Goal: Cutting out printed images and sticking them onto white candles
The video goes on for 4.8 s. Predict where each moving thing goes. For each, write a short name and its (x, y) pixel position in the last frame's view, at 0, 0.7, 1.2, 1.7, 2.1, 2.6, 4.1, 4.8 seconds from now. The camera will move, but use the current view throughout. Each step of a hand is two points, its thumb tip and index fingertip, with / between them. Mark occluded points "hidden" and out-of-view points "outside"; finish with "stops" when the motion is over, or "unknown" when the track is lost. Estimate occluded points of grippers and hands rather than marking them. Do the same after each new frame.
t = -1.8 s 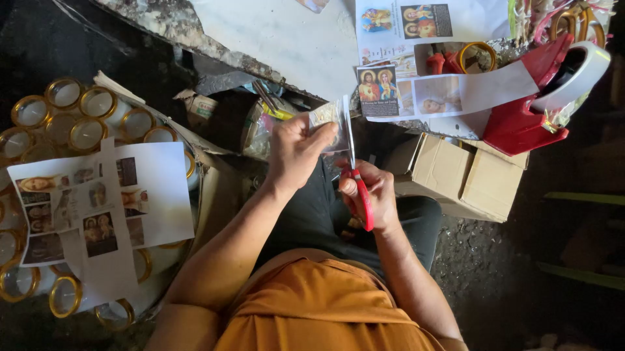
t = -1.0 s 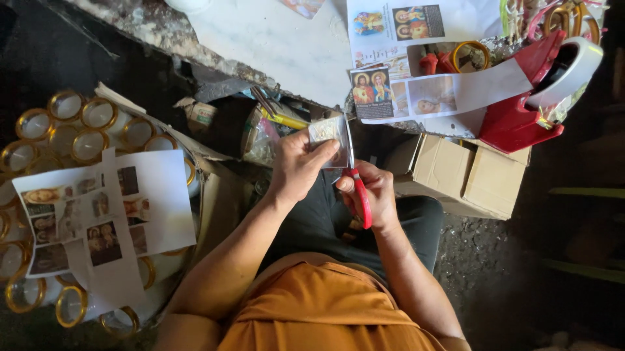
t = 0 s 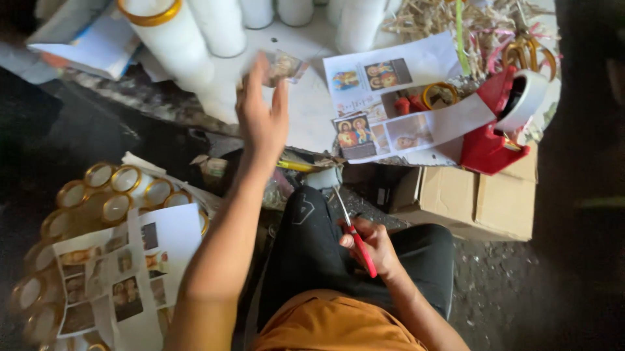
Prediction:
red-handled scissors: (353, 231) (377, 221) (403, 174) (388, 174) (394, 172) (406, 169) (364, 206) (366, 204)
small pale picture cutout: (285, 66) (316, 71) stops
Jesus and Mary picture cutout: (354, 137) (346, 145) (333, 148) (320, 139) (326, 141) (354, 167) (318, 167) (325, 174)
left hand: (281, 81)/(261, 57) (341, 165)/(343, 168) (327, 166)/(330, 159) (303, 154)/(307, 152) (301, 140)/(307, 139) (346, 183)/(341, 161) (335, 164)/(326, 171) (346, 169)/(337, 177)
right hand: (341, 239)/(339, 225) (361, 225)/(360, 213) (371, 172)/(395, 149) (358, 177)/(377, 158) (364, 178)/(381, 157) (371, 171)/(386, 156) (349, 217)/(348, 207) (349, 209)/(348, 207)

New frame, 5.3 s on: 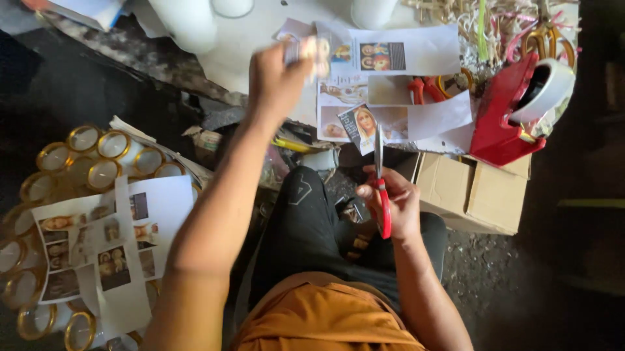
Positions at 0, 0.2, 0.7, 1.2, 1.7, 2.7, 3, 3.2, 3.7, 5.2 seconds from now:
red-handled scissors: (381, 184) (374, 192) (375, 196) (371, 196) (375, 198) (409, 184) (405, 176) (385, 187) (363, 202) (364, 200)
small pale picture cutout: (334, 35) (334, 35) (334, 5) (294, 13) (317, 6) stops
Jesus and Mary picture cutout: (310, 57) (311, 23) (311, 23) (311, 23) (311, 23) hidden hidden hidden hidden hidden
Virgin Mary picture cutout: (360, 128) (360, 128) (360, 128) (360, 128) (360, 128) (371, 171) (363, 173) (343, 163) (322, 157) (330, 163)
left hand: (309, 61)/(313, 63) (292, 14)/outside (319, 6)/(315, 12) (287, 27)/(275, 4) (309, 29)/outside (357, 187)/(352, 198) (382, 195)/(377, 174) (353, 168)/(359, 164) (339, 159)/(335, 155) (342, 166)/(340, 164)
right hand: (358, 189)/(366, 171) (353, 198)/(360, 180) (355, 201)/(361, 184) (353, 202)/(356, 186) (357, 204)/(364, 187) (380, 178)/(392, 164) (371, 171)/(389, 157) (355, 190)/(367, 174) (349, 211)/(347, 201) (344, 209)/(347, 204)

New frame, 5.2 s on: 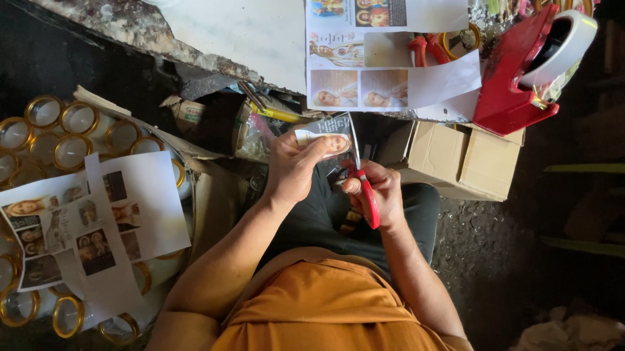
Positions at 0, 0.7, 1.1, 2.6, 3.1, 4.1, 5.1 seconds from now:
Virgin Mary picture cutout: (324, 136) outside outside hidden hidden hidden hidden
printed sheet of religious pictures: (382, 32) (382, 32) (382, 32) (363, 44) (344, 58) (304, 52) (309, 69)
left hand: (337, 139)/(335, 137) outside (300, 71)/(288, 101) (333, 115)/(332, 120) (308, 119)/(312, 124) (328, 105)/(332, 116) (350, 123)/(345, 119)
right hand: (340, 185)/(342, 179) (355, 189)/(348, 169) (351, 182)/(353, 180) (350, 183)/(349, 176) (357, 174)/(353, 173) (357, 180)/(351, 178) (342, 178)/(343, 182)

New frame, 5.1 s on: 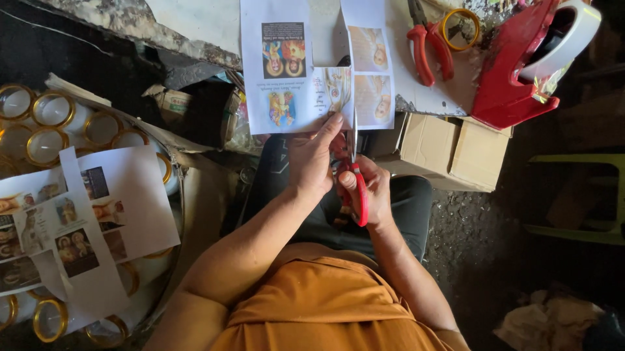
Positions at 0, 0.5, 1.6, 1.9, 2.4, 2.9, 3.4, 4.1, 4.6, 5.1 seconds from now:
printed sheet of religious pictures: (303, 59) (301, 58) (300, 76) (301, 85) (301, 88) (302, 93) (304, 94) (305, 97) (308, 98) (310, 102)
left hand: (346, 116)/(341, 112) (345, 114)/(340, 116) (340, 132)/(335, 132) (342, 139)/(337, 136) (341, 141)/(337, 140) (343, 147)/(337, 145) (340, 150)/(334, 147) (340, 156)/(335, 152) (343, 159)/(339, 151) (346, 166)/(340, 154)
right hand: (338, 173)/(338, 177) (336, 173)/(335, 179) (336, 169)/(339, 174) (339, 167)/(342, 173) (337, 171)/(340, 178) (337, 170)/(339, 177) (340, 172)/(341, 182) (342, 174)/(344, 191) (343, 173)/(343, 187) (345, 173)/(344, 184)

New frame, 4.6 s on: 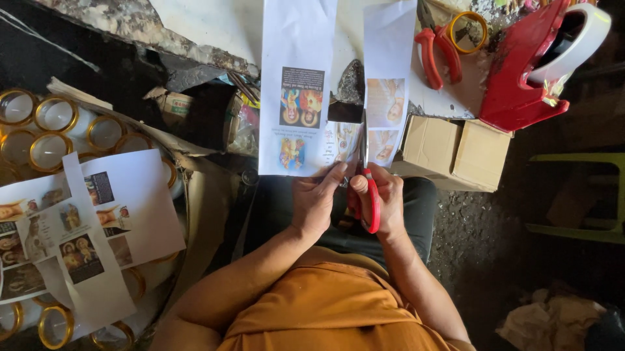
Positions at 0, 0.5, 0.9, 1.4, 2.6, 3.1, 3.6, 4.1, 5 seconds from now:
red-handled scissors: (365, 173) (367, 171) (367, 167) (369, 164) (398, 132) (419, 138) (404, 155) (383, 177) (380, 169)
printed sheet of religious pictures: (314, 102) (316, 106) (315, 108) (315, 106) (308, 35) stops
paper strip with two portraits: hidden hidden hidden hidden (412, 105) (375, 119) (344, 134) (305, 98) (323, 110)
left hand: (349, 163)/(345, 155) (352, 170)/(346, 158) (356, 168)/(352, 157) (353, 169)/(350, 159) (350, 163)/(344, 119) (362, 145)/(357, 140) (335, 155)/(341, 171) (284, 111)/(285, 118) (305, 122)/(305, 131)
right hand: (350, 178)/(350, 191) (353, 177)/(350, 187) (358, 171)/(353, 181) (359, 168)/(353, 180) (399, 119)/(383, 154) (433, 127)/(398, 165) (398, 150)/(385, 170) (373, 189)/(362, 180) (371, 176)/(360, 161)

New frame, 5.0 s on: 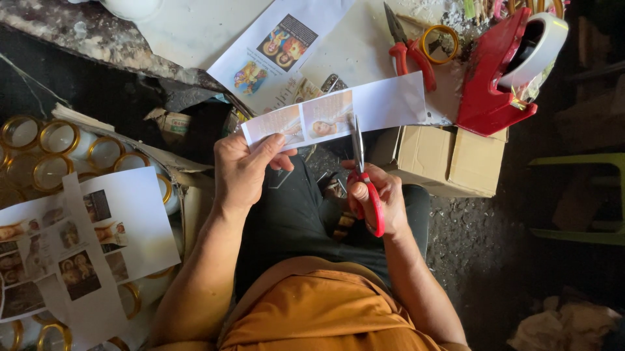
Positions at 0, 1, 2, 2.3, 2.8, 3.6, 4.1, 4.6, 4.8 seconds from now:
red-handled scissors: (362, 176) (367, 175) (367, 171) (366, 178) (344, 182) (342, 177) (343, 169) (344, 157) (344, 153)
paper strip with two portraits: (302, 123) (310, 132) (302, 125) (307, 126) (327, 111) (325, 111) (328, 110) stops
left hand: (284, 134)/(286, 143) (295, 140)/(297, 148) (287, 138)/(290, 146) (292, 139)/(299, 149) (307, 127)/(311, 137) (304, 121)/(309, 133) (309, 124)/(311, 134) (315, 121)/(312, 126) (315, 117)/(312, 126)
right hand: (352, 183)/(344, 170) (354, 180)/(347, 173) (355, 176)/(347, 170) (354, 185)/(345, 170) (331, 193)/(324, 177) (330, 188)/(321, 173) (331, 181)/(323, 168) (330, 164)/(322, 162) (330, 161)/(324, 163)

